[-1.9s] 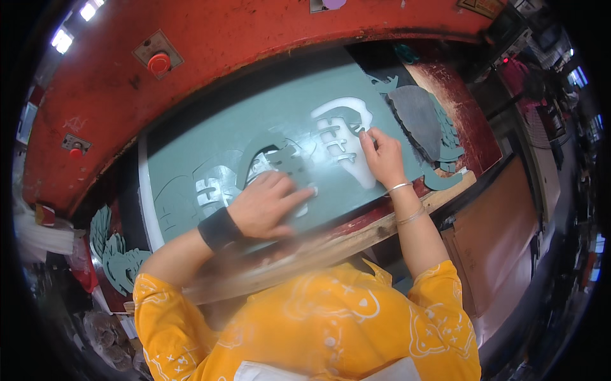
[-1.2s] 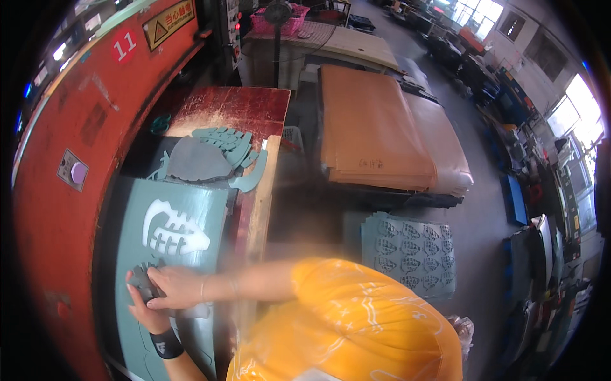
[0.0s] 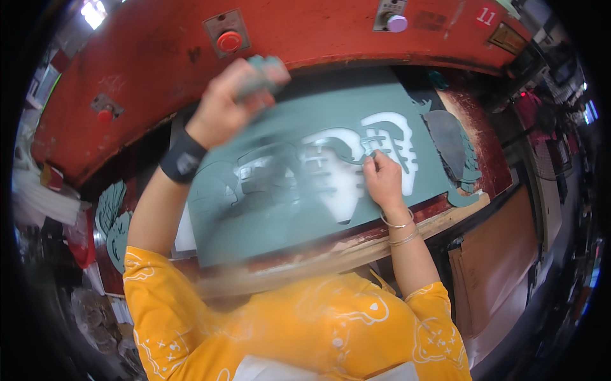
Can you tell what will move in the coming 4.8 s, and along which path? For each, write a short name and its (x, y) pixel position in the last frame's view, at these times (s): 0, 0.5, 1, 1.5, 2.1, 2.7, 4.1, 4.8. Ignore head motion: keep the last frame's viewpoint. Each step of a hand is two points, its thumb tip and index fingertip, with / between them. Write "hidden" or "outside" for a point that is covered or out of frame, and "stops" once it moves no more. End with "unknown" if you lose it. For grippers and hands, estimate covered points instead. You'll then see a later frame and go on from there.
bunch of green cut-out pieces: (260, 78) (272, 194) (262, 152) (204, 106) (254, 136) (163, 85) (183, 162) (161, 142)
left hand: (264, 99)/(277, 75) (277, 225)/(300, 212) (223, 130)/(245, 120) (155, 88)/(175, 73) (242, 120)/(262, 111) (150, 98)/(164, 79) (147, 161)/(162, 143) (115, 141)/(129, 128)
right hand: (365, 158)/(369, 167) (363, 157)/(371, 166) (260, 186)/(275, 175) (286, 197)/(291, 197) (263, 144)/(272, 145) (315, 172)/(319, 178) (201, 173)/(206, 151) (214, 197)/(220, 189)

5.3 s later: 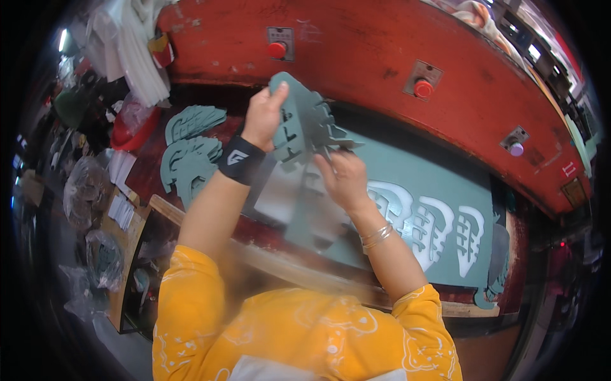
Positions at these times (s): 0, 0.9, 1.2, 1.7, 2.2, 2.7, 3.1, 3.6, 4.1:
grey metal cutting die: (499, 252) (499, 252) (499, 252) (499, 252) (499, 252) (492, 239) (488, 220) (356, 176) (326, 156)
large green material sheet: (396, 205) (396, 205) (396, 205) (391, 208) (425, 241) (411, 231) (396, 228) (326, 316) (326, 316)
bunch of green cut-out pieces: (304, 122) (140, 127) (187, 165) (190, 157) stops
left hand: (283, 83)/(295, 89) (130, 94)/(139, 93) (199, 163)/(196, 152) (292, 235)/(278, 207) (231, 245)/(229, 219) (275, 222)/(278, 210) (269, 203)/(276, 186) (298, 219)/(299, 197) (299, 222)/(296, 203)
right hand: (314, 158)/(321, 161) (334, 212)/(334, 180) (381, 232)/(383, 206) (460, 289)/(475, 264) (462, 329)/(463, 316) (471, 253)/(488, 236) (473, 240)/(484, 222) (344, 205)/(356, 176) (317, 192)/(324, 162)

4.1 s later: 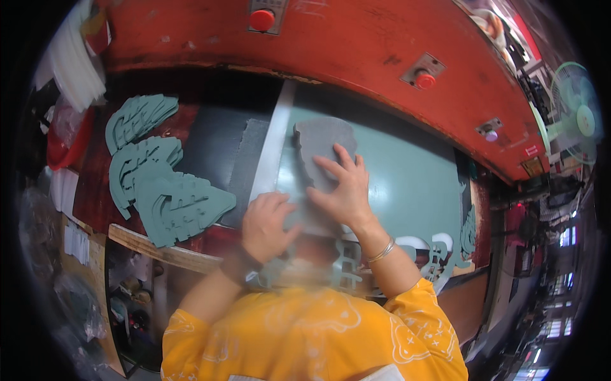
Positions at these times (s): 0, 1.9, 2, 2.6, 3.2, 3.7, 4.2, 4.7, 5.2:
grey metal cutting die: (325, 155) (317, 207) (317, 207) (294, 238) (363, 234) (337, 244) stops
left hand: (298, 225)/(293, 207) (309, 266)/(309, 266) (309, 270)/(308, 270) (297, 305)/(255, 255) (300, 288)/(286, 267) (315, 326)/(317, 311) (332, 333)/(330, 330) (332, 333)/(326, 332) (328, 345)/(320, 345)
right hand: (313, 192)/(318, 160) (373, 288)/(377, 261) (377, 290)/(379, 262) (281, 289)/(291, 260) (352, 296)/(362, 270) (432, 263)/(461, 250) (484, 294)/(496, 285) (357, 340)/(365, 328) (381, 344)/(379, 332)

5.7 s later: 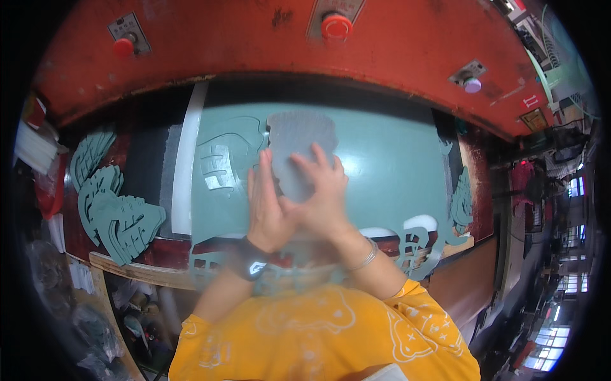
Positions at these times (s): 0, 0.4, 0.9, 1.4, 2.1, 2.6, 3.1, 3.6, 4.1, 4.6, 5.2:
grey metal cutting die: (302, 150) (342, 153) (355, 152) (367, 154) (355, 194) (355, 194) (355, 194) (360, 236) (406, 260) (414, 252) (408, 232)
left hand: (309, 204)/(264, 152) (310, 211)/(288, 169) (299, 212)/(309, 197) (283, 210)/(289, 211) (319, 268)/(317, 258) (318, 260)/(310, 262) (318, 269)/(308, 269) (331, 290)/(333, 270) (332, 300)/(336, 279) (354, 307)/(358, 308) (355, 316)/(363, 301)
right hand: (284, 199)/(294, 157) (352, 194)/(350, 150) (367, 186)/(361, 146) (350, 194)/(359, 166) (494, 151)/(515, 154) (366, 267)/(370, 255) (372, 272)/(375, 261) (338, 282)/(355, 251) (402, 305)/(412, 268) (430, 294)/(432, 262) (397, 278)/(406, 261)

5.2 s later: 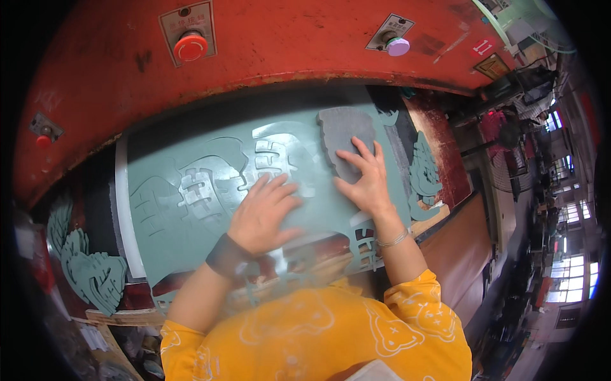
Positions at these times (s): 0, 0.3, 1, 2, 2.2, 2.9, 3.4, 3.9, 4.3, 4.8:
grey metal cutting die: (347, 141) (338, 167) (338, 167) (338, 167) (339, 190) (403, 228) (422, 227) (433, 236) (435, 248) (435, 248)
bunch of green cut-out pieces: hidden hidden hidden hidden hidden (387, 282) (371, 268) (385, 265) (385, 262) (338, 319)
left hand: (297, 228)/(298, 203) (280, 244)/(276, 229) (266, 267)/(256, 251) (286, 314)/(281, 300) (328, 322)/(330, 314) (371, 303)/(387, 297) (360, 297)/(367, 296) (391, 273)/(394, 264) (376, 246)/(379, 235) (335, 318)/(358, 307)
right hand: (341, 180)/(341, 153) (369, 156)/(387, 128) (369, 222)/(376, 204) (371, 252)/(376, 227) (341, 257)/(360, 225) (423, 270)/(421, 239) (448, 257)/(438, 236) (424, 266)/(428, 258) (384, 276)/(391, 276) (387, 275)/(393, 277)

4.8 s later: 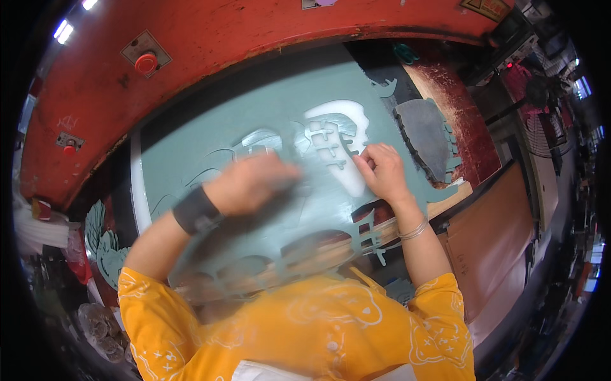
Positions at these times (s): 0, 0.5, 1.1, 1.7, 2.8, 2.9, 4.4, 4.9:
bunch of green cut-out pieces: (272, 186) (276, 181) (282, 166) (276, 186) (222, 204) (221, 205) (122, 129) (185, 232)
small green scrap strip: hidden hidden (341, 152) (462, 120) hidden hidden hidden hidden
left hand: (271, 187)/(296, 171) (292, 203)/(305, 192) (284, 189)/(283, 161) (275, 218)/(291, 200) (225, 241)/(250, 224) (228, 245)/(245, 226) (98, 114)/(110, 96) (193, 263)/(204, 247)
right hand: (356, 159)/(366, 164) (352, 160)/(361, 156) (362, 158)/(362, 156) (476, 129)/(478, 122) (301, 188)/(311, 186) (301, 188)/(310, 186) (253, 188)/(247, 184) (251, 187)/(247, 183)

